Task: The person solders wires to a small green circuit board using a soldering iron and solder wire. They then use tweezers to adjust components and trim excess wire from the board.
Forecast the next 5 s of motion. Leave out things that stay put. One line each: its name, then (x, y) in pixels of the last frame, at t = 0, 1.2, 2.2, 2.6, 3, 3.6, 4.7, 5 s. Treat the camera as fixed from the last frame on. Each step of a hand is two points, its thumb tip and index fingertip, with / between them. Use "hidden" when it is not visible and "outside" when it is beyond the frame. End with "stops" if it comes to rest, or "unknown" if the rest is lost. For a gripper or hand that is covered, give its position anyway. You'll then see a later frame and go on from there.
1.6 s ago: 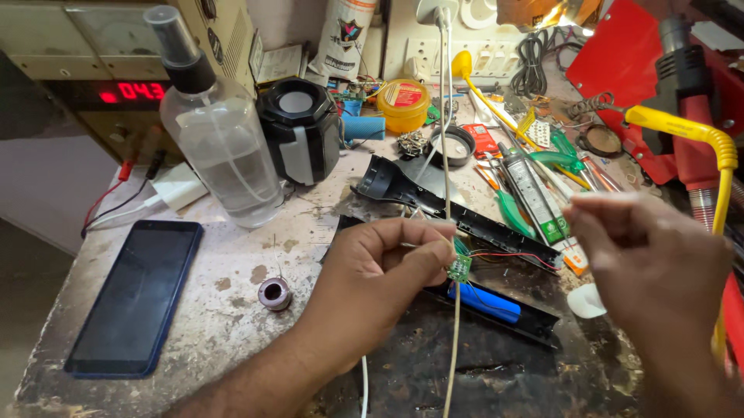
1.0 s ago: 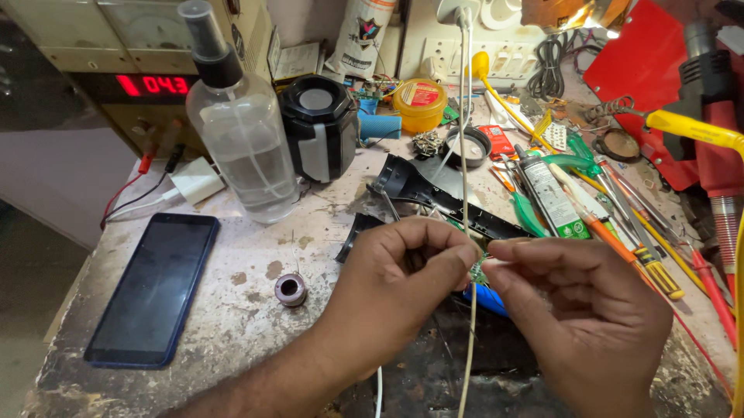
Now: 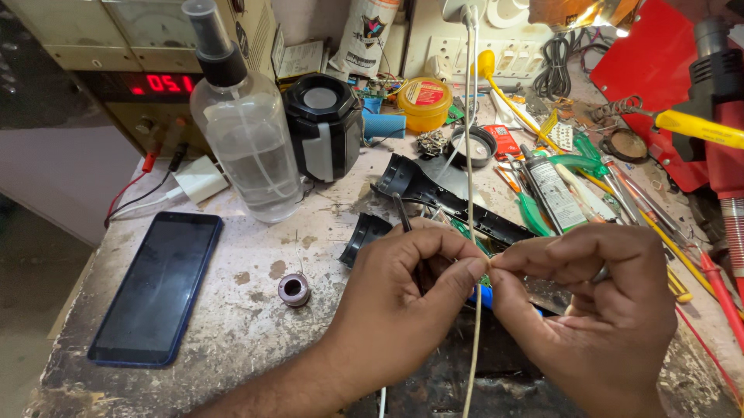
small green circuit board: (485, 279) (473, 263) (486, 275) (474, 267) (480, 270) (486, 275) (476, 274) (478, 276)
black metal tweezers: (410, 238) (396, 221) (451, 230) (445, 211) (411, 209) (433, 225) (420, 215) (419, 216)
left hand: (480, 264)/(474, 272) (427, 243)/(460, 193) (471, 259)/(462, 249) (459, 236)/(482, 197) (446, 231)/(445, 206) (479, 260)/(472, 218) (469, 253)/(463, 236) (473, 253)/(467, 232)
right hand: (501, 277)/(566, 242) (525, 261)/(593, 204) (510, 273)/(577, 225) (507, 265)/(586, 233) (505, 267)/(574, 231) (504, 273)/(578, 242) (489, 277)/(553, 250) (493, 274)/(560, 245)

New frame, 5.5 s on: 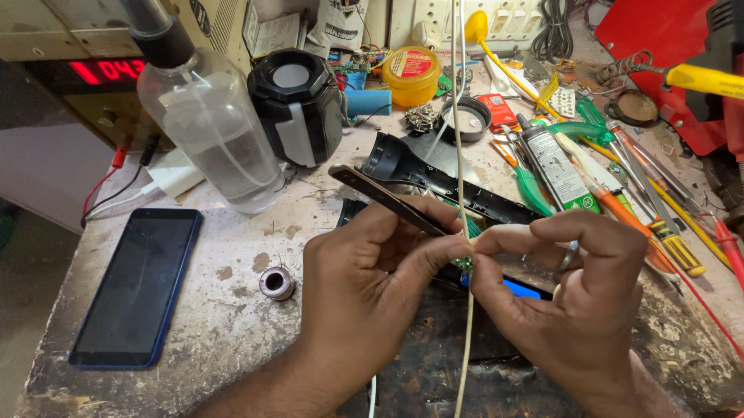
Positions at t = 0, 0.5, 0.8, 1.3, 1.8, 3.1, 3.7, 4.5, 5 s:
black metal tweezers: (396, 206) (395, 203) (399, 207) (386, 198) (490, 249) (472, 230) (468, 224) (439, 203) (395, 170)
left hand: (455, 239)/(448, 222) (453, 241)/(446, 223) (455, 241)/(449, 223) (446, 236)/(443, 220) (469, 267)/(481, 231) (462, 269)/(461, 248) (463, 269)/(463, 253) (459, 256)/(454, 257) (418, 199)/(427, 210)
right hand: (480, 257)/(552, 221) (479, 258)/(547, 225) (479, 257)/(548, 225) (481, 260)/(554, 222) (506, 259)/(559, 189) (503, 259)/(534, 199) (495, 270)/(575, 241) (504, 256)/(584, 211) (516, 242)/(563, 181)

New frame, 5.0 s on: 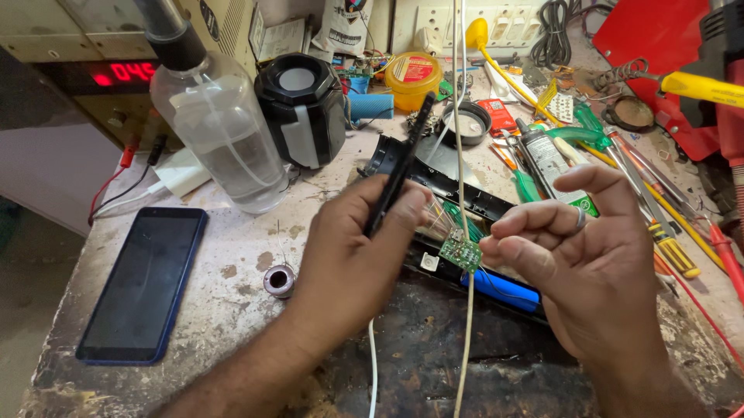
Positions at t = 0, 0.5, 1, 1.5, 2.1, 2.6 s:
small green circuit board: (460, 252) (464, 252) (463, 247) (467, 255) (463, 267) (457, 268)
black metal tweezers: (398, 170) (352, 174) (339, 188) (307, 226) stops
left hand: (419, 198)/(427, 210) (356, 183)/(335, 191) (341, 206)/(322, 199) (472, 285)/(475, 227) (488, 305)/(436, 263) (492, 318)/(445, 220)
right hand: (514, 242)/(559, 182) (542, 213)/(573, 186) (535, 243)/(565, 208) (513, 262)/(547, 231) (489, 273)/(520, 243) (482, 286)/(486, 251)

